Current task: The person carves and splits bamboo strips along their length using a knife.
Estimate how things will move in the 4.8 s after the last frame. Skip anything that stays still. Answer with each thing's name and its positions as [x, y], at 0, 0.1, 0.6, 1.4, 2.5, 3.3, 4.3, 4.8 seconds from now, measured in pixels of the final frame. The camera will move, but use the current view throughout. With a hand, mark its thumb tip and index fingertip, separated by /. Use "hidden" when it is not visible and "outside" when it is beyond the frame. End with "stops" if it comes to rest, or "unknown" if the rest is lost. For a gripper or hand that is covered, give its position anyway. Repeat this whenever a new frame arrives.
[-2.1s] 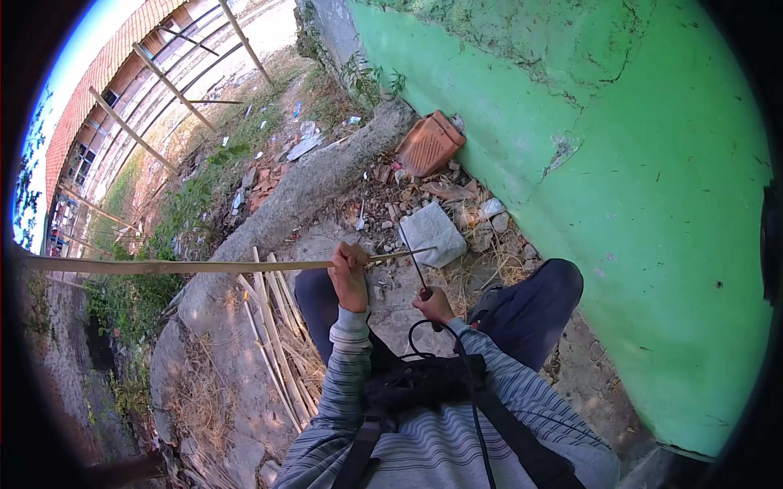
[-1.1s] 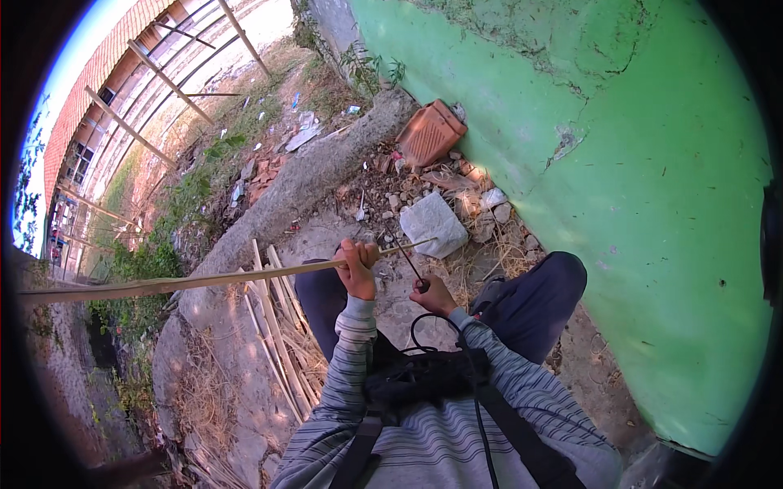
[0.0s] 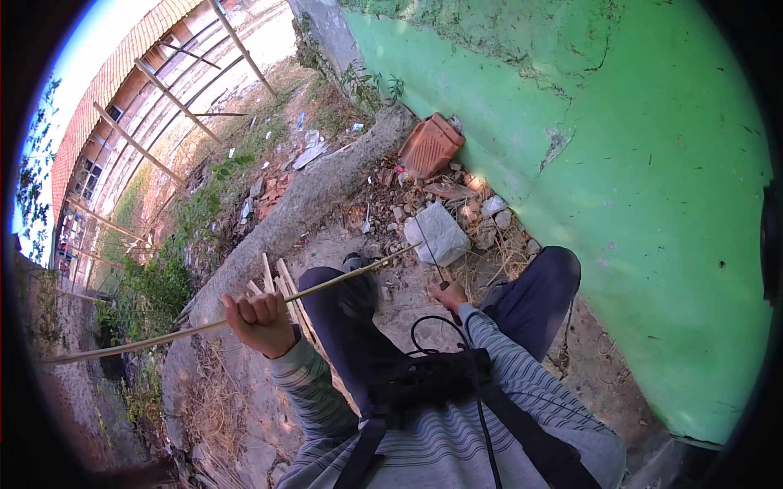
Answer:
long bamboo strip: [281, 302] [284, 303] [304, 304] [364, 290] [395, 257] [397, 263] [406, 307] [406, 312]
long knife with wooden handle: [432, 256] [453, 252] [464, 195] [543, 97] [411, 191] [404, 204] [402, 275] [393, 282]
left hand: [224, 295]/[252, 321] [205, 311]/[233, 334] [220, 345]/[244, 359] [344, 333]/[328, 314] [409, 227]/[407, 245] [414, 231]/[412, 246] [412, 300]/[410, 317] [412, 307]/[405, 324]
right hand: [438, 293]/[446, 293] [443, 292]/[450, 294] [450, 226]/[436, 229] [502, 139]/[496, 143] [449, 218]/[466, 211] [438, 232]/[458, 226] [426, 309]/[432, 307] [419, 317]/[428, 314]

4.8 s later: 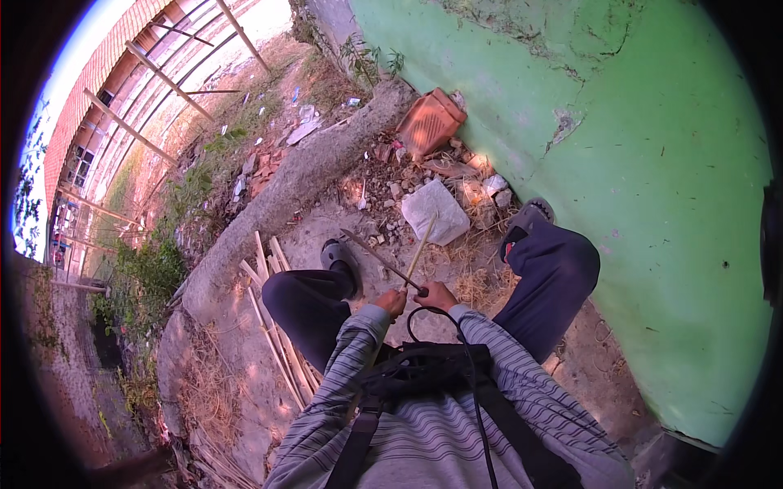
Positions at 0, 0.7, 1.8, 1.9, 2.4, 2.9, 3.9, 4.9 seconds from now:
long bamboo strip: [400, 293] [401, 294] [403, 296] [401, 296] [399, 301] [402, 303] [399, 312] [397, 315]
long knife with wooden handle: [387, 263] [388, 264] [394, 263] [392, 263] [389, 270] [394, 267] [383, 280] [377, 287]
left hand: [407, 289]/[400, 306] [408, 293]/[401, 303] [410, 297]/[400, 307] [406, 299]/[396, 305] [403, 304]/[395, 311] [405, 305]/[397, 313] [401, 315]/[394, 323] [400, 316]/[393, 324]
right hand: [414, 298]/[423, 295] [422, 300]/[427, 294] [428, 298]/[430, 293] [426, 298]/[428, 294] [426, 301]/[426, 295] [427, 300]/[432, 292] [424, 309]/[424, 304] [429, 304]/[428, 302]

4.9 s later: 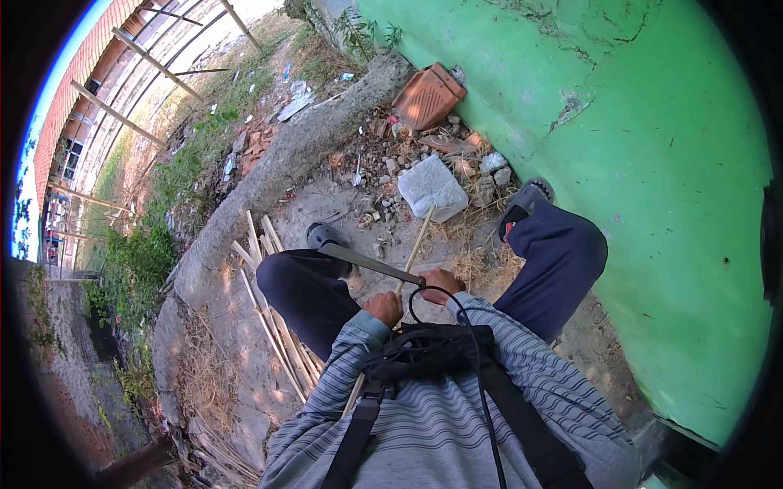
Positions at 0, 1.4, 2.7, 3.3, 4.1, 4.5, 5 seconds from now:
long bamboo strip: [396, 295] [397, 293] [396, 292] [405, 277] [403, 272] [404, 275] [401, 280]
long knife with wooden handle: [376, 265] [403, 240] [400, 245] [410, 234] [402, 224] [388, 242] [390, 240]
left hand: [400, 296]/[392, 304] [402, 299]/[395, 303] [401, 296]/[394, 304] [419, 288]/[396, 280] [413, 274]/[404, 282] [407, 280]/[398, 281] [407, 289]/[400, 290]
right hand: [429, 284]/[428, 281] [437, 271]/[439, 264] [435, 269]/[439, 266] [433, 265]/[441, 263] [440, 258]/[442, 253] [434, 261]/[432, 256] [434, 265]/[435, 259]

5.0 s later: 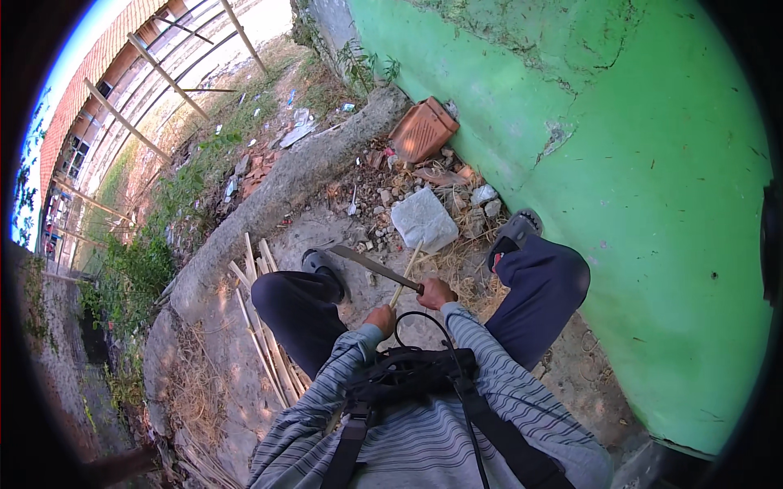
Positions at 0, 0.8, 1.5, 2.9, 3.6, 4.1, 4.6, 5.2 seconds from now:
long bamboo strip: [390, 307] [382, 319] [376, 330] [328, 260] [128, 150] [260, 212] [297, 218] [333, 191]
long knife with wooden handle: [380, 269] [391, 256] [413, 240] [445, 234] [463, 180] [474, 183] [441, 186] [406, 202]
left hand: [395, 316]/[389, 317] [388, 322]/[381, 326] [380, 338]/[372, 336] [324, 283]/[313, 274] [131, 130]/[139, 122] [229, 206]/[236, 195] [324, 224]/[326, 217] [353, 258]/[331, 191]
right hand: [423, 294]/[424, 288] [425, 289]/[426, 282] [434, 282]/[437, 275] [431, 256]/[435, 265] [432, 224]/[438, 232] [435, 235]/[435, 222] [412, 252]/[412, 233] [389, 271]/[393, 266]

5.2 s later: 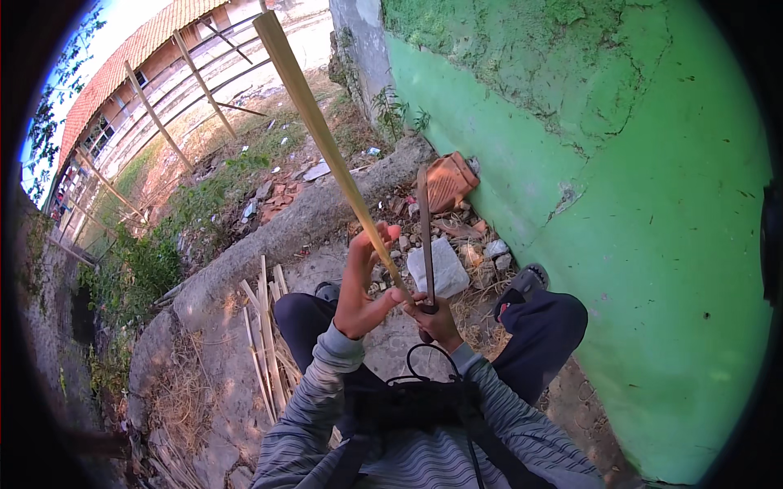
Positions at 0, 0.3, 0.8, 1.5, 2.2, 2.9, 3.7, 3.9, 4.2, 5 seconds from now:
long bamboo strip: [369, 227] [377, 186] [365, 182] [362, 191] [366, 172] [373, 187] [359, 185] [355, 182] [347, 176] [349, 158]
long knife with wooden handle: [427, 247] [420, 246] [419, 235] [417, 220] [385, 222] [388, 228] [388, 240] [369, 212] [374, 218] [369, 201]
left hand: [395, 284]/[377, 226] [310, 101]/[326, 60] outside outside/[313, 33] [302, 4]/[316, 42] [306, 4]/[323, 45] [278, 9]/[303, 45] unknown
right hand: [405, 308]/[409, 305] [406, 307]/[408, 304] [411, 296]/[412, 277] [435, 279]/[410, 267] [411, 281]/[384, 307] [400, 271]/[379, 303] [392, 274]/[383, 300] [366, 278]/[371, 297] [373, 284]/[380, 299] [363, 281]/[374, 285]

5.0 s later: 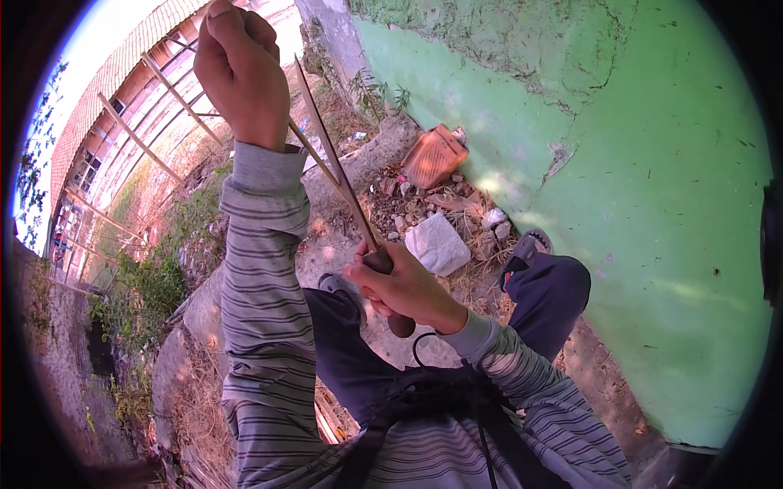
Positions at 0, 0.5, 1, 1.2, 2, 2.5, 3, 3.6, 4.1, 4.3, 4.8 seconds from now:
long bamboo strip: [308, 147] [303, 153] [302, 152] [305, 157] [330, 161] [331, 172] [333, 183] [339, 184] [336, 184] [332, 187] [329, 185]
long knife with wooden handle: [345, 187] [346, 193] [353, 205] [368, 220] [378, 202] [356, 203] [348, 205] [358, 206] [351, 200] [345, 199] [331, 189]
left hand: [221, 7]/[247, 33] [203, 20]/[242, 44] [214, 16]/[240, 37] [209, 20]/[234, 43] [257, 63]/[286, 95] [253, 68]/[290, 98] [251, 74]/[289, 105] [255, 75]/[296, 106] [249, 77]/[288, 110] [247, 82]/[287, 113] [244, 83]/[285, 113]
right hand: [350, 270]/[362, 272] [352, 272]/[363, 274] [358, 275]/[368, 275] [369, 276]/[378, 280] [390, 237]/[392, 266] [371, 234]/[368, 270] [364, 239]/[365, 269] [368, 236]/[369, 267] [360, 232]/[362, 263] [351, 229]/[353, 262] [344, 224]/[349, 257]

